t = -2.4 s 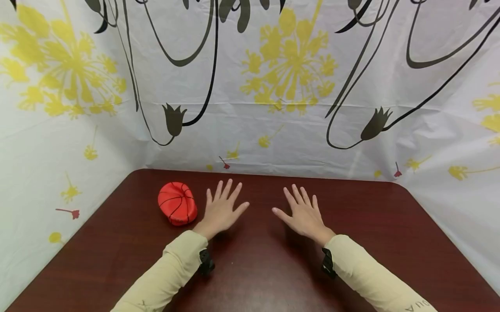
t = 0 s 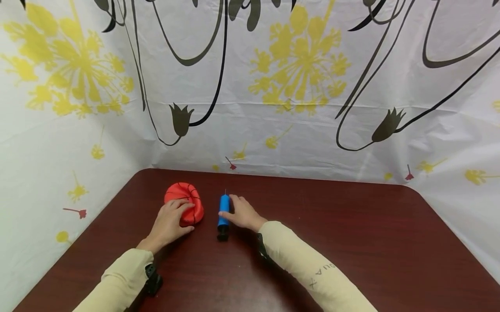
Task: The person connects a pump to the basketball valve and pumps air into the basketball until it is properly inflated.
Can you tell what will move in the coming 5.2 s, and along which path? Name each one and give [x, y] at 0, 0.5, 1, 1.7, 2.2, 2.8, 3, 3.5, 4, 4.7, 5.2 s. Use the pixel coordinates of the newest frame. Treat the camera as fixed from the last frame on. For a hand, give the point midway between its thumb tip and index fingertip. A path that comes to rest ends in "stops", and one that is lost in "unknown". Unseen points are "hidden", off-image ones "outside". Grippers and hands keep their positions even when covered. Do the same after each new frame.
small red deflated basketball: [184, 203] [185, 202] [186, 201] [184, 198] [186, 195] [188, 195] [189, 196] [189, 193] [206, 196] [235, 199] [244, 200]
blue hand pump with black plunger: [223, 213] [224, 214] [225, 213] [226, 213] [228, 212] [237, 211] [241, 212] [249, 215] [262, 217] [287, 226] [296, 231]
left hand: [198, 217] [199, 216] [197, 211] [194, 206] [194, 204] [196, 203] [198, 203] [196, 196] [213, 197] [242, 205] [251, 205]
right hand: [229, 203] [228, 201] [227, 204] [229, 206] [231, 206] [240, 205] [243, 206] [250, 208] [261, 209] [280, 217] [288, 223]

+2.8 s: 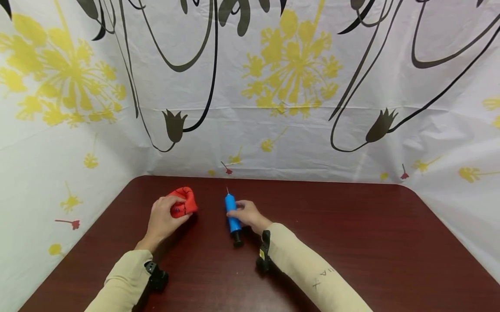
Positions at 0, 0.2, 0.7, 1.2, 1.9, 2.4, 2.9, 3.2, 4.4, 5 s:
small red deflated basketball: [182, 202] [183, 202] [183, 199] [199, 201] [227, 204] [236, 205] stops
blue hand pump with black plunger: [233, 216] [236, 217] [244, 219] [257, 221] [281, 229] [290, 235] [293, 241] [291, 248] [290, 244] [288, 248]
left hand: [191, 209] [193, 209] [190, 202] [207, 203] [237, 210] [246, 210] [246, 209] [251, 209] [255, 210] [257, 210]
right hand: [236, 209] [239, 210] [246, 212] [257, 213] [276, 221] [284, 227] [283, 236] [280, 242] [276, 239] [274, 242]

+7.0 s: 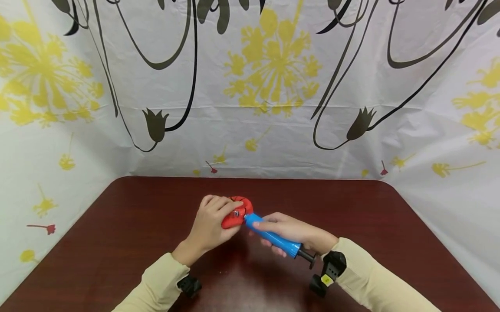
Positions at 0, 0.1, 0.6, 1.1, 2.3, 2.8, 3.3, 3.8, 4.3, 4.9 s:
small red deflated basketball: [231, 211] [232, 211] [224, 209] [226, 209] [227, 209] [215, 209] [218, 214] [207, 214] [203, 209] [191, 211]
blue hand pump with black plunger: [273, 237] [273, 236] [271, 239] [275, 239] [273, 223] [265, 218] [262, 221] [254, 221] [242, 217] [233, 218]
left hand: [247, 215] [247, 217] [246, 216] [250, 219] [247, 214] [278, 217] [275, 224] [265, 222] [254, 217] [246, 222]
right hand: [257, 232] [257, 232] [254, 236] [258, 235] [292, 234] [282, 230] [279, 227] [294, 234] [308, 246] [313, 255]

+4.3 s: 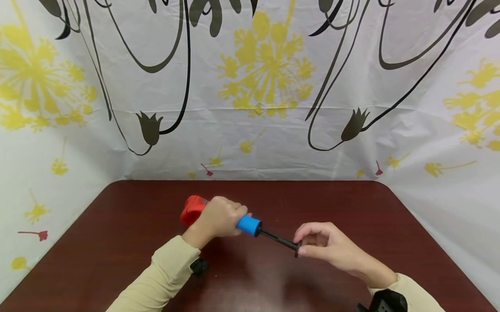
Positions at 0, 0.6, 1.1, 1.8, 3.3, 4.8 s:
small red deflated basketball: [197, 211] [185, 214] [192, 212] [198, 212] stops
right hand: [302, 247] [307, 256] [289, 245] [283, 237] [281, 239] [291, 244]

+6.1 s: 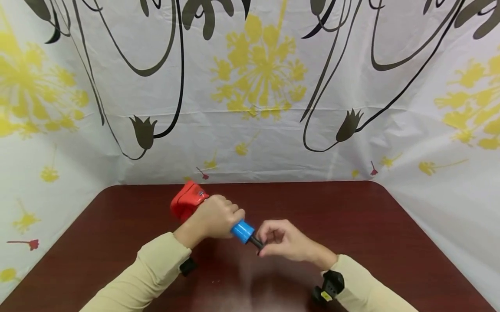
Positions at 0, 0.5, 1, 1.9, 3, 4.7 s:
small red deflated basketball: [190, 202] [178, 204] [188, 208] [189, 218] [192, 220] [200, 229]

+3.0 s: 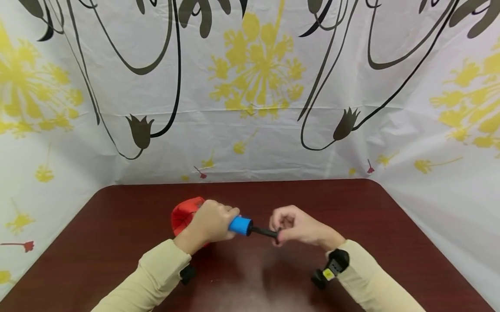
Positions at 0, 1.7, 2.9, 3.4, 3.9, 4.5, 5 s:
small red deflated basketball: [191, 219] [198, 228] [176, 226] [184, 233] [197, 230] [180, 220] [186, 224]
blue hand pump with black plunger: [227, 221] [229, 226] [214, 218] [222, 228] [228, 223] [219, 219] [218, 217]
left hand: [238, 223] [240, 227] [227, 221] [232, 229] [238, 223] [232, 221] [228, 218]
right hand: [284, 237] [271, 238] [299, 235] [278, 244] [272, 234] [297, 241] [274, 234]

